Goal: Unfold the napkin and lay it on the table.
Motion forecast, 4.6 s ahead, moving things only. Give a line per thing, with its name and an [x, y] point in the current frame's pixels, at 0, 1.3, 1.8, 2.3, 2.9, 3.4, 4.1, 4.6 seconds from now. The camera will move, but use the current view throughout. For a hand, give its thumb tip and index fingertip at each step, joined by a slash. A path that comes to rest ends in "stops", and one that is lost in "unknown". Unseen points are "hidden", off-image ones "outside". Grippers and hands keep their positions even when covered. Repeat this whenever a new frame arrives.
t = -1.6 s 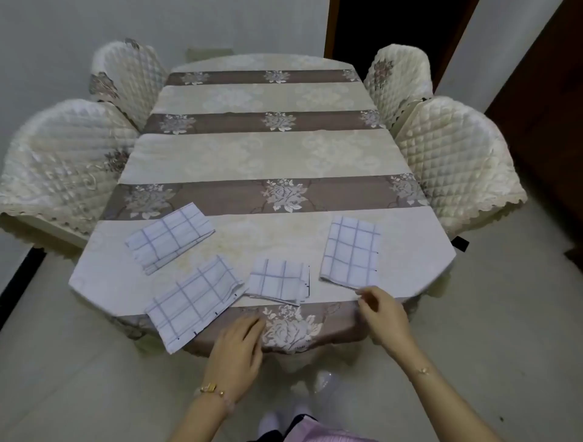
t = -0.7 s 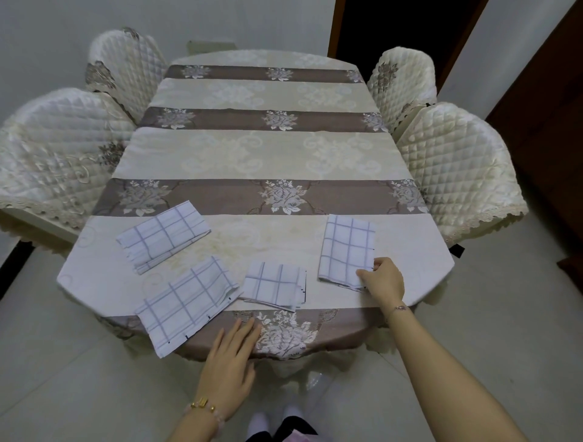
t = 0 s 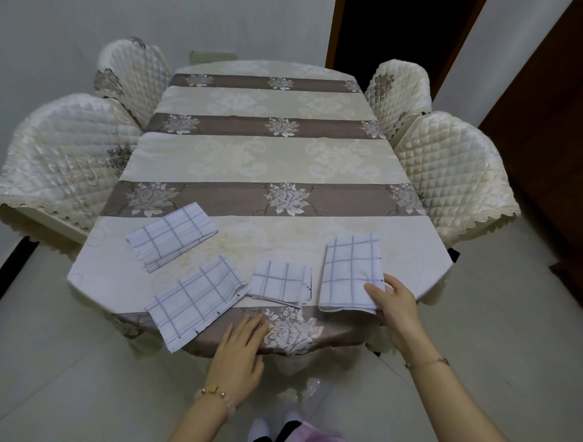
white checked napkin: [351, 274] [288, 345] [292, 341] [290, 320] [288, 316] [292, 304] [289, 284] [284, 282]
left hand: [259, 370]/[268, 328] [307, 303]/[302, 282] [299, 296]/[307, 310] [223, 267]/[233, 278] [242, 305]/[240, 302] [280, 297]/[272, 275] [231, 233]/[242, 234] [196, 230]/[200, 238]
right hand: [366, 285]/[368, 275] [311, 289]/[295, 290] [297, 290]/[296, 297] [346, 275]/[339, 276] [339, 285]/[334, 287] [330, 311]/[334, 322] [352, 246]/[343, 251] [352, 210]/[348, 213]

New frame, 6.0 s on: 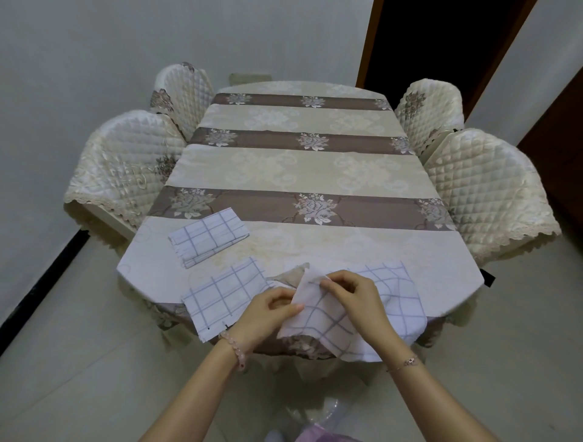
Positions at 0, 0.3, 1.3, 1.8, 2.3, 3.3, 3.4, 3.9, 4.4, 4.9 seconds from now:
white checked napkin: [351, 312] [337, 316] [326, 288] [293, 282] [310, 306] [305, 301] [311, 298] [390, 305] outside outside
left hand: [303, 304]/[304, 300] [288, 297]/[292, 300] [254, 249]/[259, 248] [193, 210]/[197, 210] [202, 254]/[203, 254] [201, 262]/[203, 258] [200, 248]/[203, 243] [284, 233]/[290, 234] [426, 317]/[426, 322] [541, 347]/[538, 349]
right hand: [323, 281]/[319, 286] [331, 274]/[324, 282] [353, 244]/[352, 248] [394, 202]/[391, 203] [387, 231]/[384, 241] [429, 276]/[428, 277] [446, 268]/[445, 266] outside outside outside

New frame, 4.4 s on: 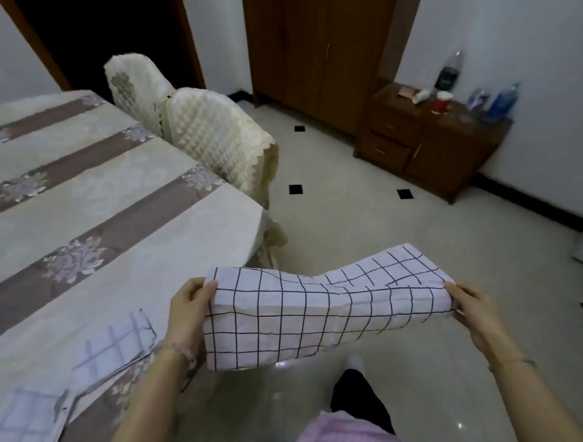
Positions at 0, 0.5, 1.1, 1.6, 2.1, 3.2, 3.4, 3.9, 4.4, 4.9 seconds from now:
white checked napkin: [319, 308] [395, 263] [365, 148] [304, 92] [221, 45] [72, 72] [72, 100] [78, 123] [79, 122] [74, 122]
left hand: [217, 281]/[221, 284] [309, 225]/[310, 227] [303, 135]/[304, 137] [251, 91]/[251, 92] [176, 45]/[178, 44] [59, 78]/[46, 82] [73, 118]/[66, 126] [86, 146]/[91, 155] [120, 141]/[115, 147] [106, 144]/[93, 146]
right hand: [445, 283]/[440, 283] [475, 231]/[469, 234] [416, 124]/[412, 129] [333, 70]/[331, 71] [225, 23]/[224, 24] [18, 47]/[21, 47] [21, 75]/[20, 82] [39, 99]/[35, 105] [65, 101]/[57, 104] [66, 100]/[56, 104]

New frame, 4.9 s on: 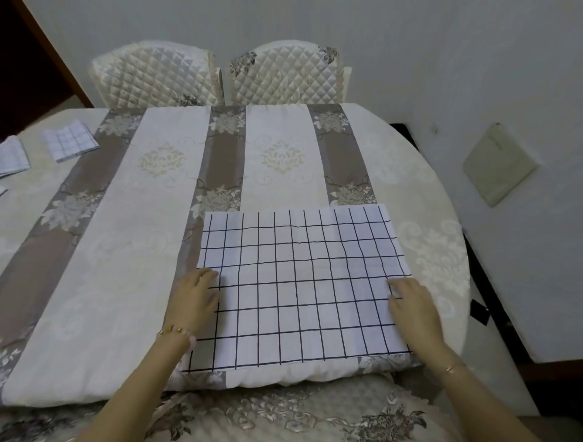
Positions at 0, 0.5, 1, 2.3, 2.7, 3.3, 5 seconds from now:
left hand: [212, 300]/[214, 280] [248, 291]/[240, 256] [239, 284]/[239, 263] outside outside unknown
right hand: [394, 296]/[391, 280] [361, 323]/[353, 294] [369, 331]/[361, 318] outside outside unknown

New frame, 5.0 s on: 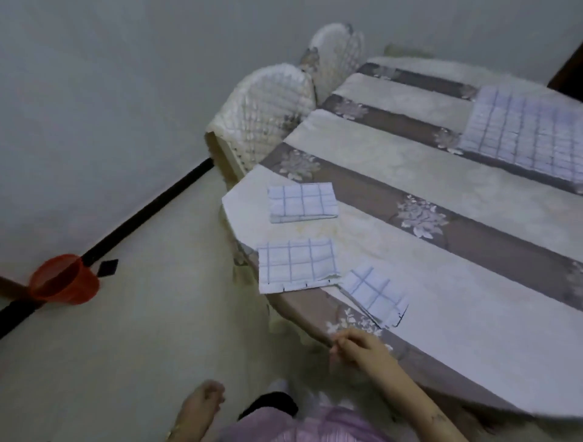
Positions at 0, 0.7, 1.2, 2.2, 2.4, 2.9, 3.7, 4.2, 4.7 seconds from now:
white checked napkin: [374, 295] [374, 295] [402, 303] [389, 304] [385, 292] [375, 295] [369, 300] [359, 292] [337, 279]

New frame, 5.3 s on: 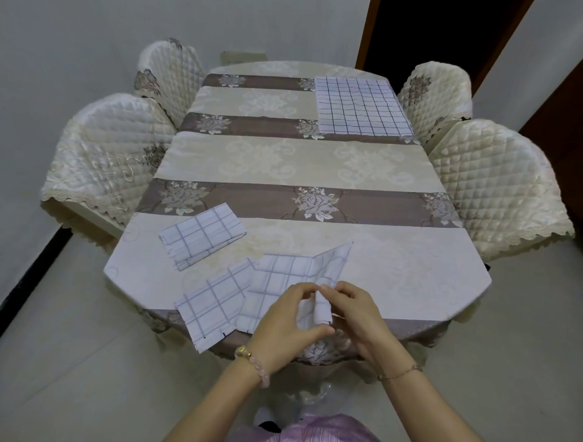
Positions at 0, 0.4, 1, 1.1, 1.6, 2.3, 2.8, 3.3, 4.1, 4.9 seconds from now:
white checked napkin: [296, 287] [321, 273] [316, 284] [318, 286] [298, 267] [322, 288] [332, 290] [343, 291] [321, 263] [321, 284]
left hand: [335, 324]/[323, 285] [328, 290]/[326, 264] [326, 285]/[327, 285] [319, 281]/[317, 290] [219, 228]/[221, 229] [243, 237]/[248, 250] [255, 314]/[255, 303] [283, 294]/[284, 294] [207, 194]/[214, 194] [231, 260]/[232, 265]
right hand: [317, 286]/[319, 294] [329, 274]/[320, 265] [324, 281]/[319, 273] [326, 281]/[319, 277] [393, 249]/[386, 247] [393, 243]/[388, 242] [398, 250]/[402, 244] [284, 304]/[283, 295] [418, 199]/[414, 212] [415, 246]/[417, 257]

